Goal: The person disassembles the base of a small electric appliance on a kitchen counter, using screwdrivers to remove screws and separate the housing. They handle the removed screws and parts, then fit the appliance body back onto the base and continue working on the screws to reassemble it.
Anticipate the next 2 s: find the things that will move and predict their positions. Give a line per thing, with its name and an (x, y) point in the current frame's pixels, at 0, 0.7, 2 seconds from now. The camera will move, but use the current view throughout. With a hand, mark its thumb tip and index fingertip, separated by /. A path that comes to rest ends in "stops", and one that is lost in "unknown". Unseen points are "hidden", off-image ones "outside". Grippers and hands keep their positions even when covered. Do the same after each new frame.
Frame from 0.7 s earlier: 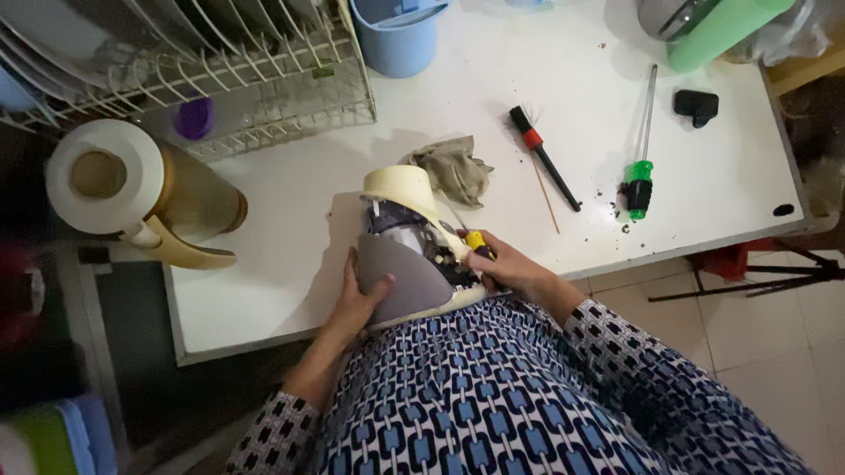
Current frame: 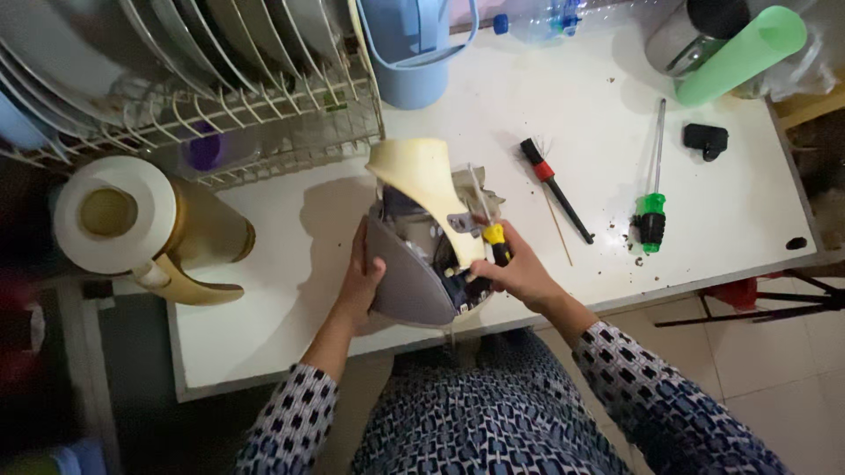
cream and grey blender base: (422, 235) (434, 230) (422, 217)
yellow-handled screwdriver: (492, 232) (492, 265) (530, 217)
left hand: (379, 259)/(366, 221) (369, 215)/(387, 200) (379, 224)/(346, 194)
right hand: (473, 267)/(476, 222) (456, 307)/(490, 238) (533, 232)/(528, 202)

